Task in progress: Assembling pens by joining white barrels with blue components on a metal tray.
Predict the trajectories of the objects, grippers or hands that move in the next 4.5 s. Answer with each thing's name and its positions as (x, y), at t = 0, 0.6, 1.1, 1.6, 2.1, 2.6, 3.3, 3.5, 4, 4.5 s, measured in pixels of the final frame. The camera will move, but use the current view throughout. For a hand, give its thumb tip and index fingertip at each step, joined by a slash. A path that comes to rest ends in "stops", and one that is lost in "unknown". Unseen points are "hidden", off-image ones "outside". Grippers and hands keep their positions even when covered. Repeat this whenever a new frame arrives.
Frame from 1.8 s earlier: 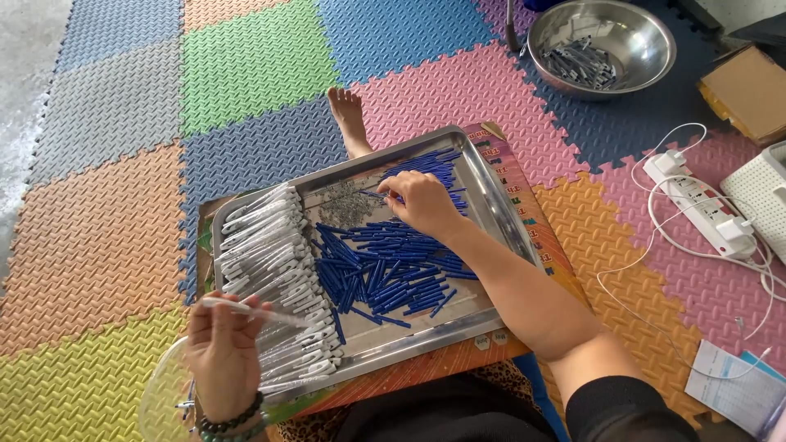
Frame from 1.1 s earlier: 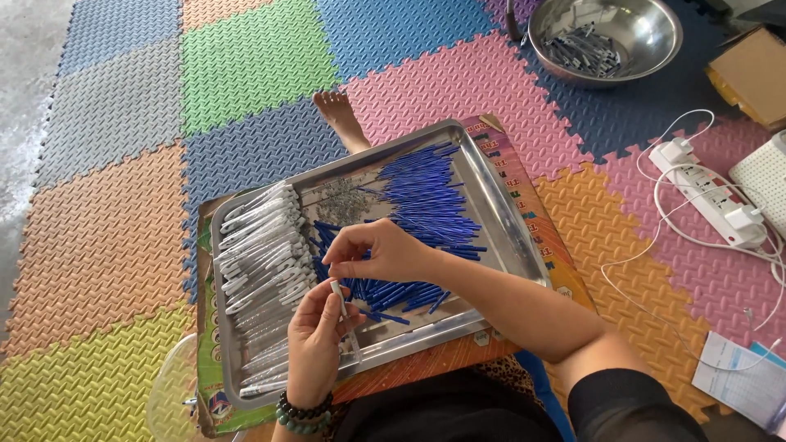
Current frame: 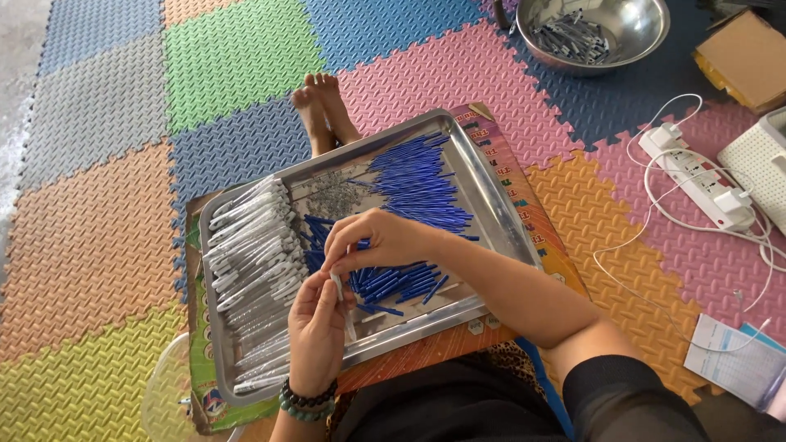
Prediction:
white pen barrel: (343, 304) (341, 293) (354, 296) (358, 296) (370, 285) (376, 287) (361, 285) (363, 286) (367, 288) (370, 289)
thin blue ink refill: hidden hidden (408, 202) (393, 201) (394, 215) (379, 246) hidden hidden hidden hidden
left hand: (329, 285)/(336, 273) (342, 295)/(328, 265) (356, 299)/(347, 272) (361, 302)/(357, 281) (376, 301)/(370, 271) (381, 302)/(378, 273) (359, 294)/(352, 264) (362, 295)/(353, 265) (368, 298)/(356, 267) (371, 301)/(359, 268)
right hand: (337, 271)/(324, 269) (421, 235)/(430, 223) (410, 199)/(414, 195) (414, 187)/(407, 182) (407, 188)/(413, 175) (383, 229)/(374, 231) (413, 227)/(415, 224) (412, 219)/(412, 218) (364, 217)/(365, 216) (356, 226)/(355, 225)

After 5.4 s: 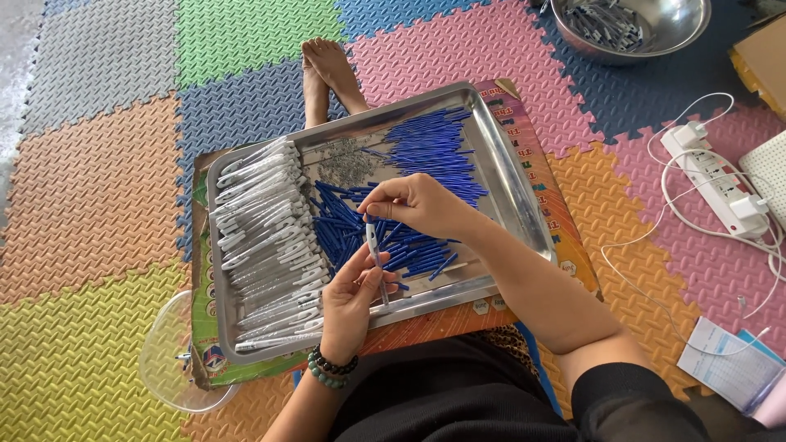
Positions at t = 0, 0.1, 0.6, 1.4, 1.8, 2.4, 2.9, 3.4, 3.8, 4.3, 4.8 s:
white pen barrel: (377, 263) (378, 263) (379, 266) (133, 312) (175, 324) hidden hidden hidden hidden hidden hidden
white pen barrel: hidden hidden hidden hidden hidden hidden (275, 255) (381, 258) (378, 259) (358, 262) (371, 267)
blue pen plunger tube: (368, 219) (369, 219) (372, 223) (102, 282) hidden hidden hidden hidden hidden hidden hidden
thin blue ink refill: hidden hidden hidden hidden hidden (405, 155) (398, 143) (380, 186) (369, 200) hidden hidden
left hand: (376, 272)/(370, 240) (377, 272)/(371, 241) (378, 273)/(375, 244) (136, 318)/(115, 300) (167, 323)/(116, 332) (241, 267)/(236, 252) (257, 261)/(246, 258) (380, 246)/(383, 247) (379, 248)/(385, 245) (358, 252)/(364, 241) (377, 271)/(364, 236)
right hand: (371, 212)/(361, 215) (367, 213)/(362, 219) (371, 218)/(364, 221) (423, 174)/(422, 178) (425, 181)/(428, 182) (417, 156)/(403, 153) (398, 170)/(392, 160) (372, 206)/(364, 195) (370, 223)/(361, 217) (378, 218)/(371, 212) (377, 220)/(377, 217)

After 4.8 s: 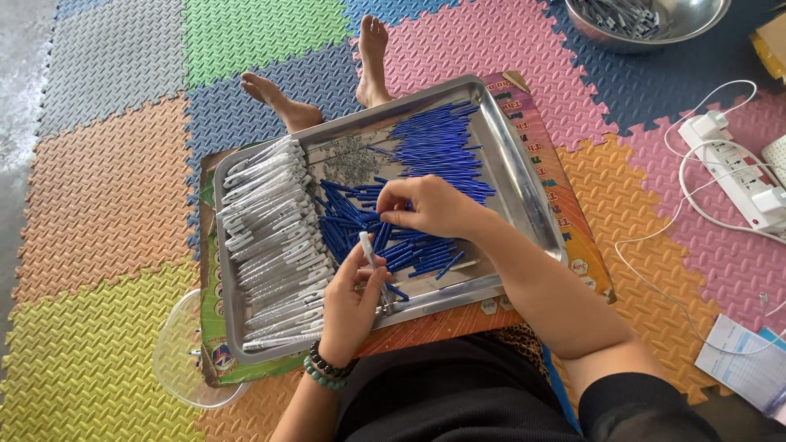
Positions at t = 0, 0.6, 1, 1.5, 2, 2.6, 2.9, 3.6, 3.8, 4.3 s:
white pen barrel: (376, 268) (381, 269) (381, 268) (381, 267) (377, 265) (377, 263) (372, 261) (372, 258) (372, 256) (373, 242)
blue pen plunger tube: hidden (384, 221) (384, 219) (370, 223) (369, 225) (371, 222) (359, 216) (359, 211) (360, 209) (362, 197)
left hand: (382, 271)/(368, 236) (387, 274)/(376, 242) (388, 274)/(375, 241) (386, 274)/(373, 241) (381, 271)/(369, 239) (380, 271)/(373, 242) (375, 266)/(368, 238) (371, 259)/(366, 234) (372, 256)/(367, 231) (372, 246)/(371, 219)
right hand: (382, 220)/(382, 217) (394, 208)/(386, 206) (387, 212)/(379, 197) (368, 215)/(361, 204) (369, 223)/(364, 218) (371, 216)/(363, 217) (371, 211)/(359, 208) (369, 212)/(357, 208) (371, 211)/(357, 207) (368, 205)/(360, 192)

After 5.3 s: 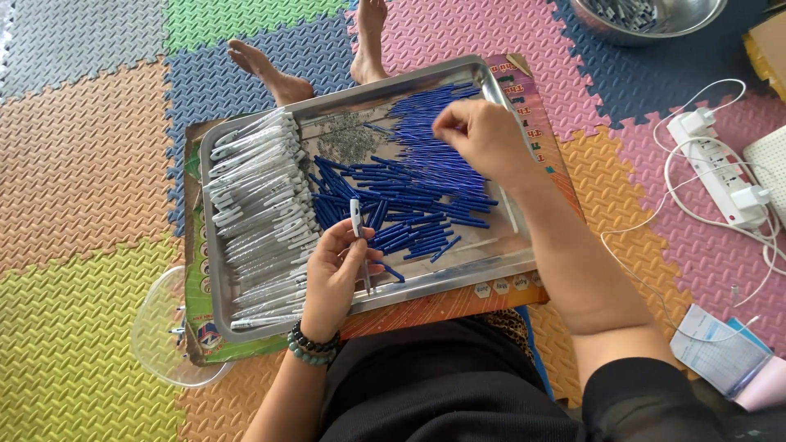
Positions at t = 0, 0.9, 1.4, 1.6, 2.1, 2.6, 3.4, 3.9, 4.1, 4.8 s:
white pen barrel: (362, 246) (373, 250) (383, 252) (385, 252) (388, 251) (384, 249) (390, 264) (383, 261) (383, 263) (386, 278)
blue pen plunger tube: (354, 198) (367, 202) (380, 204) (375, 203) (377, 205) (370, 205) (381, 215) (388, 209) (388, 210) (410, 184)
thin blue ink refill: hidden (419, 218) (431, 214) (428, 234) (431, 250) (424, 278) (425, 196) (414, 181) (413, 182) (457, 145)
left hand: (361, 243)/(359, 217) (376, 243)/(370, 218) (386, 249)/(384, 216) (387, 248)/(382, 214) (386, 249)/(380, 214) (377, 244)/(374, 213) (384, 256)/(387, 226) (381, 251)/(386, 224) (379, 252)/(385, 225) (385, 266)/(393, 237)
right hand: (435, 135)/(437, 134) (411, 224)/(408, 219) (397, 224)/(397, 218) (393, 238)/(393, 235) (391, 253)/(399, 250) (388, 257)/(390, 259) (394, 183)/(388, 208) (383, 199)/(389, 214) (382, 202)/(385, 214) (418, 153)/(410, 155)

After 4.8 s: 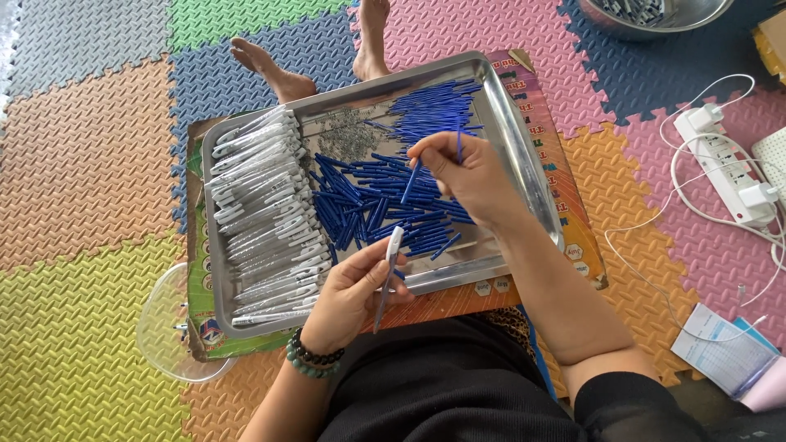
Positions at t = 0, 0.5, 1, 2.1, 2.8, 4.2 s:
white pen barrel: (387, 276) (381, 228) (358, 249) (367, 245) (369, 244) (381, 247)
blue pen plunger tube: (410, 182) (434, 218) stops
thin blue ink refill: (458, 142) hidden hidden hidden hidden (413, 178)
left hand: (386, 265)/(394, 235) (375, 213)/(376, 185) (352, 230)/(353, 196) (361, 241)/(354, 212) (365, 239)/(358, 211) (381, 248)/(374, 215)
right hand: (419, 151)/(411, 153) (423, 171)/(426, 163) (440, 150)/(449, 167) (403, 150)/(400, 143) (383, 150)/(379, 145) (379, 205)/(376, 199)

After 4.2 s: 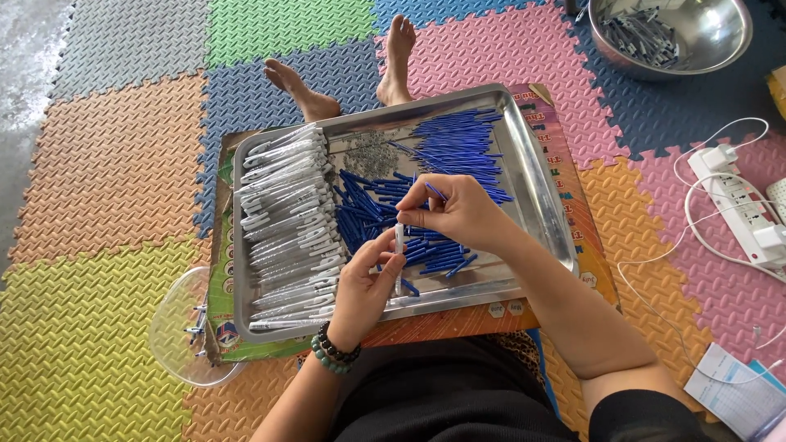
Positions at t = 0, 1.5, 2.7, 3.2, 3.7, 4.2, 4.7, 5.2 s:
thin blue ink refill: (436, 193) (448, 130) (429, 183) (463, 147) (437, 175) (450, 178) (460, 180) hidden
thin blue ink refill: hidden (403, 170) (394, 217) (411, 181) (403, 204) hidden hidden hidden
blue pen plunger tube: hidden hidden hidden hidden hidden hidden (430, 217) (421, 179)
left hand: (399, 260)/(394, 226) (402, 270)/(388, 221) (403, 266)/(381, 216) (405, 269)/(395, 224) (404, 267)/(400, 226) (390, 256)/(380, 219) (398, 261)/(395, 228) (400, 262)/(397, 226)
right hand: (402, 217)/(400, 211) (403, 142)/(401, 130) (394, 207)/(391, 208) (410, 158)/(409, 143) (400, 201)/(393, 192) (443, 202)/(460, 205) (426, 194)/(424, 199) (424, 158)/(425, 153)

